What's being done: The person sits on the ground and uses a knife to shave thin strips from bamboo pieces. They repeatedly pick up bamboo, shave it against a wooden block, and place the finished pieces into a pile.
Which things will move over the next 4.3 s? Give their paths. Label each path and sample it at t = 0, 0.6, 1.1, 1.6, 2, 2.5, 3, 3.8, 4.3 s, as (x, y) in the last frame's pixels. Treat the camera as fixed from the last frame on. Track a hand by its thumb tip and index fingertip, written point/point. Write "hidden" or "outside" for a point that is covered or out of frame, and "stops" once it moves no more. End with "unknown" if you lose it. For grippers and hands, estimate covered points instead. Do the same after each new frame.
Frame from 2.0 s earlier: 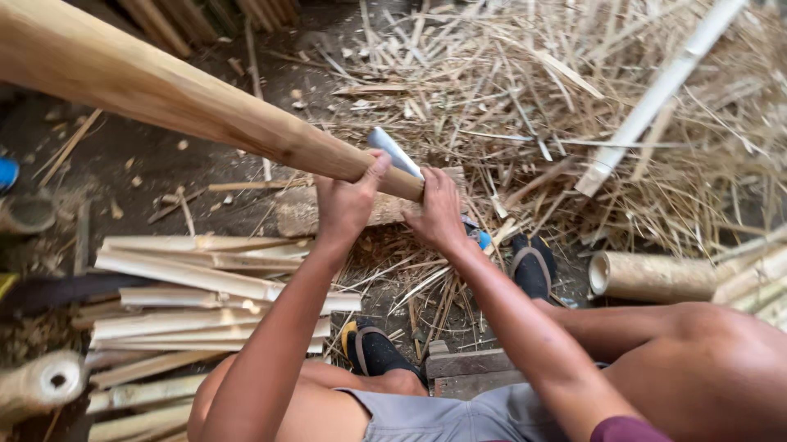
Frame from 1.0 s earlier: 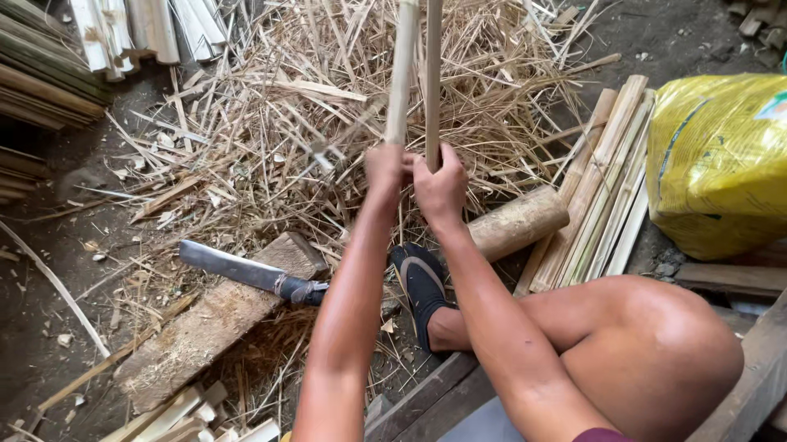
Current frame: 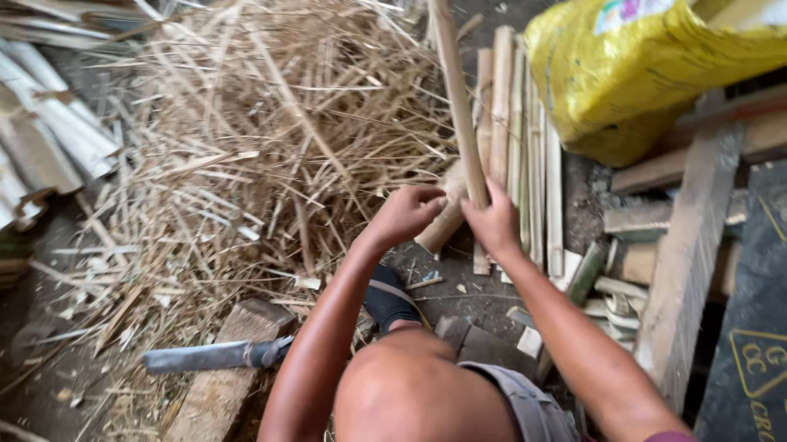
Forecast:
shaved tan bamboo slat: (460, 110) (539, 129) (545, 141) (545, 141) (545, 141) hidden hidden hidden hidden
shaved pale bamboo slat: (456, 110) (531, 130) (535, 142) (535, 142) (535, 142) hidden hidden hidden hidden
left hand: (447, 200)/(447, 193) (483, 220)/(482, 208) (452, 182)/(457, 175) (403, 182)/(409, 175) (313, 196)/(318, 187) outside outside outside outside
right hand: (464, 202)/(481, 181) (509, 226)/(547, 200) (444, 153)/(450, 116) (391, 116)/(419, 101) (303, 184)/(294, 162) outside outside outside outside

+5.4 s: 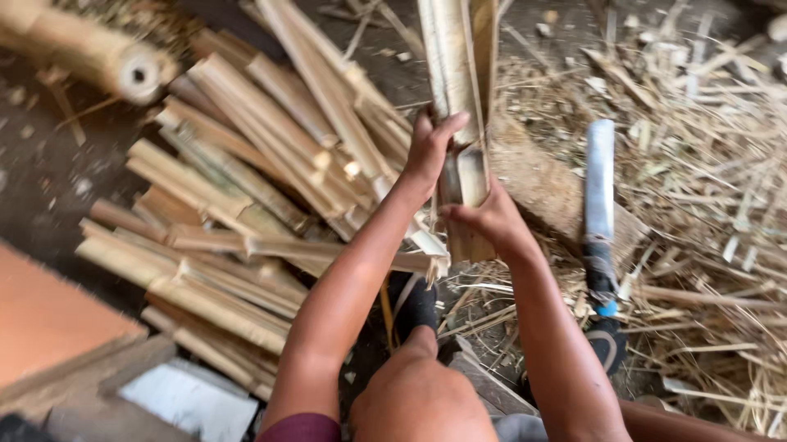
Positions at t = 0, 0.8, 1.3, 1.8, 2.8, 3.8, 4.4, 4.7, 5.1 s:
machete with blue-tipped handle: (600, 221) (600, 221) (621, 236) (669, 247) (608, 267) (612, 239) (604, 265) (580, 247) (608, 248)
bunch of split bamboo pieces: (457, 110) outside outside stops
split bamboo slat with node: hidden (667, 92) (726, 130) outside outside (759, 253) (719, 208) (729, 209) (784, 265)
narrow split bamboo piece: hidden (660, 111) hidden hidden outside stops
left hand: (458, 111)/(457, 103) (605, 126)/(583, 130) outside/(748, 138) outside outside outside (733, 111)/(750, 96) (768, 106)/(775, 84) outside/(771, 179)
right hand: (448, 212)/(459, 172) (598, 209)/(609, 208) (583, 297)/(634, 280) (632, 331)/(654, 329) (590, 327)/(606, 322) (603, 345)/(624, 345) (589, 308)/(598, 305) (576, 300)/(593, 297) (586, 334)/(597, 327)

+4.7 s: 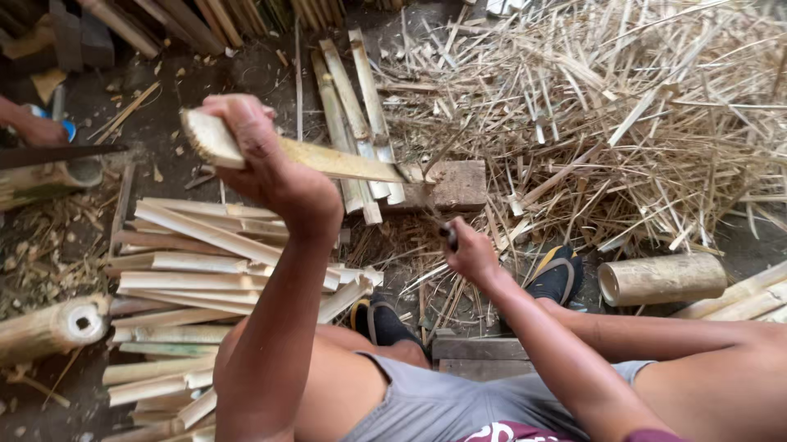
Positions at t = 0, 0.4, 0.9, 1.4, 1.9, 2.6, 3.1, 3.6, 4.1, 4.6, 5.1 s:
machete with blue-tipped handle: (425, 203) (426, 190) (370, 200) (407, 192) (462, 199) (448, 196) (467, 190) (455, 196) (435, 186) (450, 197) (425, 178)
split bamboo slat with node: (314, 157) (331, 168) (339, 187) (322, 166) (320, 163) (330, 158) (304, 151) (300, 150) (331, 127) stops
left hand: (239, 116)/(246, 100) (230, 118)/(264, 146) (261, 141)/(275, 168) (232, 122)/(256, 152) (173, 132)/(266, 142) (166, 124)/(261, 160) (122, 106)/(225, 140) (120, 105)/(231, 127) (313, 89)/(285, 90) (324, 97)/(299, 89) (343, 111)/(308, 101)
right hand: (446, 239)/(454, 227) (454, 257)/(459, 245) (424, 252)/(427, 234) (434, 238)/(438, 231) (472, 239)/(473, 214) (458, 236)/(450, 199) (475, 224)/(473, 194) (458, 225)/(457, 195) (464, 247)/(458, 216) (468, 239)/(464, 213) (456, 243)/(447, 208)

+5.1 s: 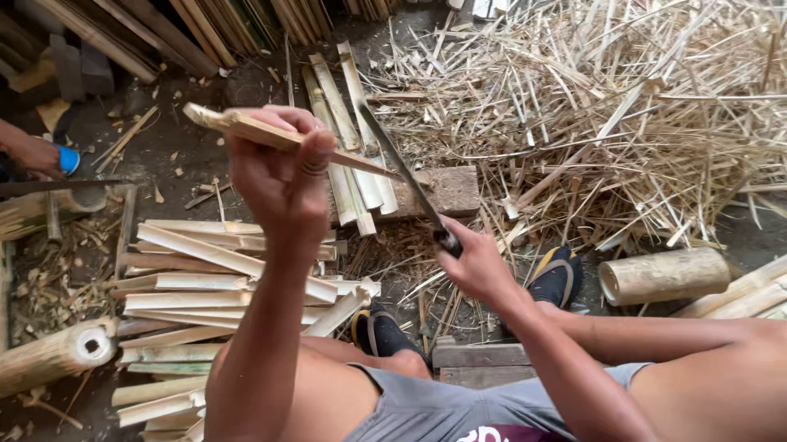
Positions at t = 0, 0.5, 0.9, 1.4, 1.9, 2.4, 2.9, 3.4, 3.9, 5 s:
machete with blue-tipped handle: (416, 190) (405, 188) (408, 191) (434, 200) (457, 223) (471, 211) (456, 214) (453, 208) (431, 196) (388, 204)
split bamboo slat with node: (314, 147) (322, 150) (305, 143) (303, 138) (332, 124) (381, 131) (395, 193) (382, 151) (325, 182) (317, 204)
left hand: (323, 134)/(289, 126) (305, 124)/(288, 123) (281, 113)/(262, 111) (266, 101)/(258, 102) (398, 129)/(352, 102) (393, 161)/(382, 163) (355, 159)/(385, 185) (338, 124)/(359, 126) (246, 121)/(276, 148) (235, 172)/(258, 198)
right hand: (449, 254)/(439, 220) (439, 254)/(432, 223) (442, 260)/(435, 228) (452, 250)/(449, 220) (460, 252)/(462, 249) (468, 247)/(469, 244) (462, 249)/(461, 235) (460, 251)/(464, 224) (451, 252)/(452, 223) (427, 265)/(431, 251)

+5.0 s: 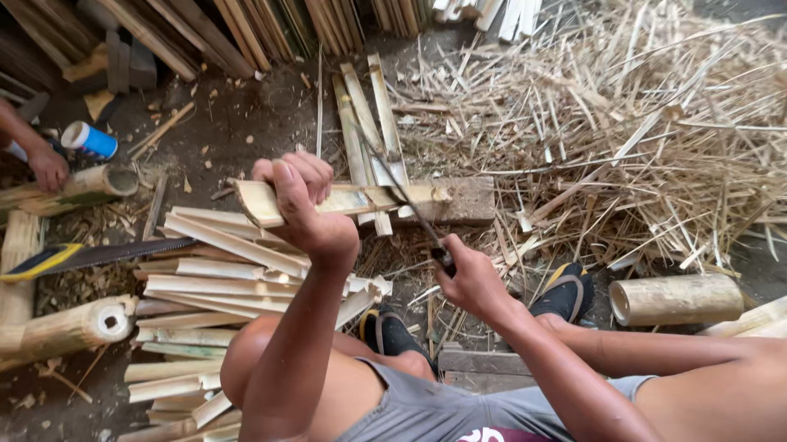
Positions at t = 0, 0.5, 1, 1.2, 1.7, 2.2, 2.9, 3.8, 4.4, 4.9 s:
machete with blue-tipped handle: (409, 206) (428, 219) (407, 232) (414, 211) (402, 214) (471, 213) (453, 237) (400, 193) (473, 199) (415, 192)
split bamboo slat with node: (350, 199) (336, 189) (351, 206) (346, 204) (336, 201) (330, 177) (337, 188) (350, 175) (325, 171) (349, 153)
left hand: (280, 165)/(298, 190) (255, 153)/(273, 174) (294, 182)/(302, 200) (271, 177)/(285, 197) (255, 172)/(270, 193) (249, 142)/(270, 166) (255, 157)/(286, 183) (291, 140)/(308, 174) (236, 129)/(261, 166) (335, 133)/(314, 144)
right hand: (444, 269)/(449, 255) (454, 263)/(460, 245) (430, 271)/(436, 251) (430, 270)/(440, 256) (439, 257)/(441, 251) (472, 255)/(482, 241) (451, 252)/(451, 215) (443, 274)/(438, 231) (490, 249)/(493, 222) (457, 270)/(448, 229)

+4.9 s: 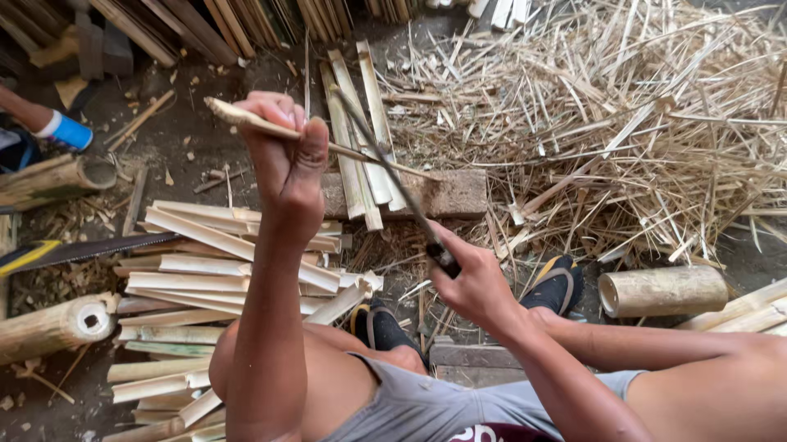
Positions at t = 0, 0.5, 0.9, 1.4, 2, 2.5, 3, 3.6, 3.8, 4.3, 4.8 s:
machete with blue-tipped handle: (400, 187) (427, 185) (439, 181) (415, 197) (466, 193) (739, 201) outside (515, 155) (435, 166) (425, 203) (471, 200)
split bamboo slat with node: (330, 146) (316, 134) (309, 123) (289, 142) (332, 92) (653, 138) outside hidden hidden hidden hidden
narrow split bamboo piece: (359, 126) (359, 126) (359, 126) (359, 126) (359, 126) (359, 126) (359, 126) (359, 126) (359, 126) (353, 107) (393, 103)
left hand: (314, 125)/(293, 137) (288, 96)/(269, 104) (265, 77)/(235, 63) (230, 84)/(223, 93) (396, 113)/(355, 97) (621, 202)/(609, 180) (775, 381)/(738, 343) (479, 186)/(479, 188) (400, 193)/(391, 189) (400, 191)/(384, 193) (370, 144)/(361, 127)
right hand: (442, 266)/(433, 224) (459, 242)/(447, 214) (458, 234)/(455, 205) (451, 249)/(442, 217) (490, 227)/(483, 209) (699, 237)/(700, 232) outside (538, 201)/(531, 173) (453, 193)/(447, 175) (426, 231)/(428, 220) (462, 228)/(466, 223)

